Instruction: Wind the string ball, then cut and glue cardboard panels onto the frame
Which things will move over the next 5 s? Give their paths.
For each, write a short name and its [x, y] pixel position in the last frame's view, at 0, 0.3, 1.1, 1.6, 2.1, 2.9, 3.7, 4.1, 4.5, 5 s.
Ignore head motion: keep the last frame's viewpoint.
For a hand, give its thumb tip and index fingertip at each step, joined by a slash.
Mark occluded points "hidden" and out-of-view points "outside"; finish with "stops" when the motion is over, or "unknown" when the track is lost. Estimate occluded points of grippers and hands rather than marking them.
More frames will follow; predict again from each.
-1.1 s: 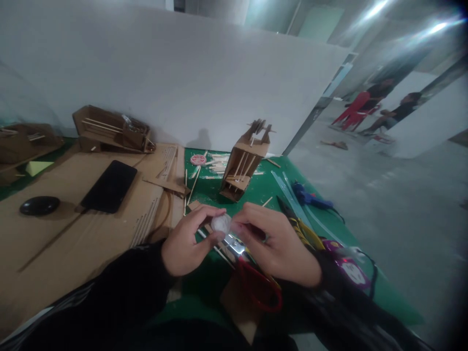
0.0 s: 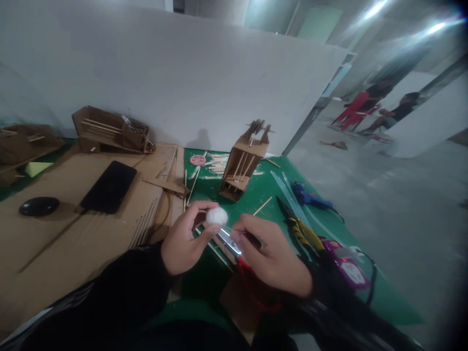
white string ball: [216, 217] [224, 230] [217, 214] [219, 220] [221, 222] [220, 227] [214, 216] [222, 227] [220, 218] [212, 211]
thin wooden stick: [218, 253] [207, 263] [206, 261] [210, 257] [208, 257] [188, 281] stops
left hand: [218, 225]/[217, 207] [223, 236]/[226, 218] [215, 221]/[216, 202] [219, 225]/[219, 209] [218, 228]/[217, 207] [219, 233]/[222, 210] [217, 223]/[214, 205] [222, 234]/[221, 216] [219, 229]/[218, 208] [213, 219]/[211, 203]
right hand: [233, 232]/[234, 244] [231, 220]/[231, 229] [218, 219]/[219, 226] [233, 227]/[227, 230] [218, 211]/[216, 216] [234, 205]/[233, 211] [212, 239]/[211, 252] [232, 215]/[230, 222] [220, 204]/[216, 210] [219, 234]/[224, 248]

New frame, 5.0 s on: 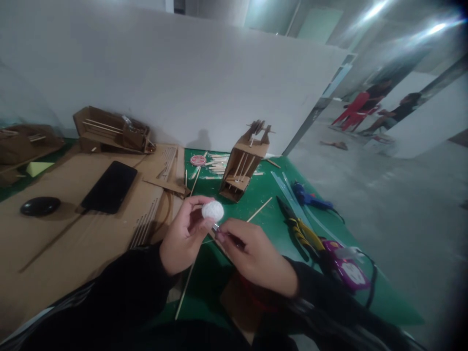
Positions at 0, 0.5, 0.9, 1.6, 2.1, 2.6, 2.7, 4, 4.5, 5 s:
white string ball: [213, 212] [224, 230] [218, 218] [219, 218] [217, 218] [221, 221] [223, 226] [221, 229] [224, 225] [215, 214]
thin wooden stick: [187, 281] [208, 283] [206, 281] [207, 280] [207, 281] [204, 279] [201, 279] [192, 280] [216, 279] [215, 278]
left hand: [214, 219]/[212, 203] [220, 235]/[222, 212] [216, 225]/[217, 208] [216, 220]/[222, 207] [211, 219]/[216, 205] [219, 223]/[221, 212] [221, 228]/[223, 217] [224, 233]/[221, 219] [225, 235]/[221, 214] [216, 220]/[212, 201]
right hand: [219, 234]/[224, 248] [229, 208]/[230, 215] [221, 204]/[218, 211] [227, 216]/[221, 222] [221, 219]/[222, 229] [233, 240]/[230, 249] [234, 231]/[230, 240] [232, 230]/[226, 235] [221, 204]/[222, 209] [216, 232]/[214, 237]

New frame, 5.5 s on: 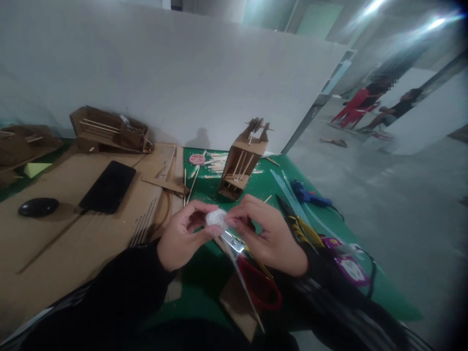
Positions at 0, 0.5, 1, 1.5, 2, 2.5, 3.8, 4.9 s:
white string ball: [217, 221] [220, 220] [211, 215] [208, 212] [183, 191] [193, 242] [198, 283] [101, 192]
thin wooden stick: [243, 285] [236, 267] [236, 276] [291, 290] [227, 230] [236, 233] [233, 226] [256, 224]
left hand: [221, 229]/[216, 212] [222, 231]/[221, 206] [215, 218]/[207, 204] [214, 216]/[206, 207] [188, 194]/[177, 186] [194, 248]/[195, 225] [194, 305]/[215, 244] [76, 190]/[90, 170]
right hand: [231, 221]/[226, 223] [222, 207]/[218, 211] [212, 237]/[214, 247] [220, 239]/[221, 250] [228, 243]/[220, 209] [234, 237]/[235, 239] [240, 232]/[236, 234] [272, 232]/[266, 235]

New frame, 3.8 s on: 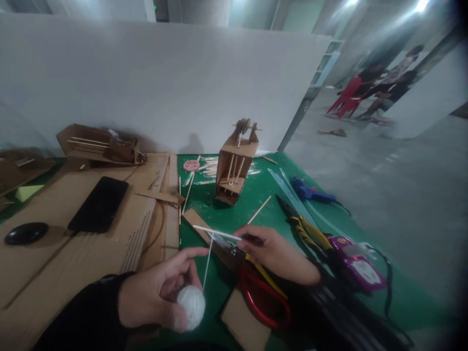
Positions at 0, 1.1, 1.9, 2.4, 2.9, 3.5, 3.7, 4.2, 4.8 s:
white string ball: [190, 307] [79, 215] [154, 260] [212, 295] [187, 240] [195, 241] [208, 260] [209, 261] [194, 241]
thin wooden stick: [228, 236] [254, 231] [257, 217] [249, 211] stops
left hand: [184, 337]/[209, 258] [46, 218]/[68, 192] unknown
right hand: [236, 242]/[234, 243] [271, 238]/[266, 242] [273, 228]/[267, 228] [225, 257]/[195, 248] [227, 240]/[217, 246] [236, 294]/[222, 305] [239, 263]/[225, 264] [203, 236]/[198, 237] [201, 250]/[203, 261]

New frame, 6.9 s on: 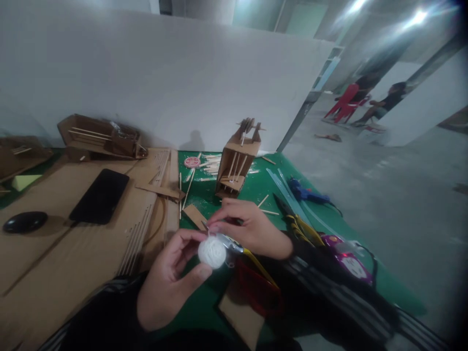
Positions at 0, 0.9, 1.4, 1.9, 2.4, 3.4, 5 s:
white string ball: [212, 253] [213, 257] [202, 240] [209, 245] [208, 244] [193, 229] [201, 215]
left hand: [209, 260]/[204, 241] [211, 260]/[212, 244] [200, 247]/[198, 228] [207, 252]/[208, 231] [204, 250]/[203, 229] [187, 225]/[189, 217] [200, 222]/[198, 208]
right hand: [209, 227]/[208, 228] [216, 247]/[207, 248] [204, 236]/[203, 248] [224, 258]/[215, 266] [208, 226]/[203, 234] [222, 235]/[214, 228] [218, 231]/[210, 215]

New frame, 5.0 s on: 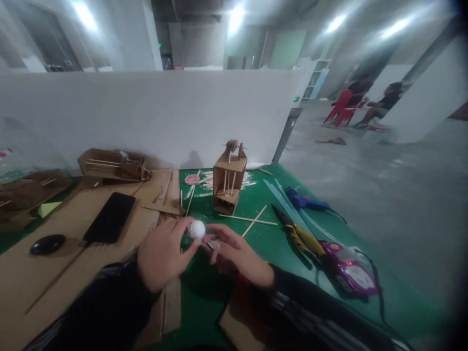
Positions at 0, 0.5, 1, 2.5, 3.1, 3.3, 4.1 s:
white string ball: [197, 229] [184, 177] [186, 172] [185, 168] stops
left hand: [197, 235]/[195, 223] [186, 180]/[185, 174] [186, 176]/[185, 170] [207, 228]/[208, 225] [206, 222]/[213, 208] [209, 213]/[219, 197] [213, 207]/[222, 199]
right hand: [211, 243]/[206, 228] [218, 233]/[214, 226] [219, 230]/[214, 226] [239, 203]/[237, 207] [228, 202]/[228, 193] [225, 204]/[226, 195] [224, 206]/[224, 196]

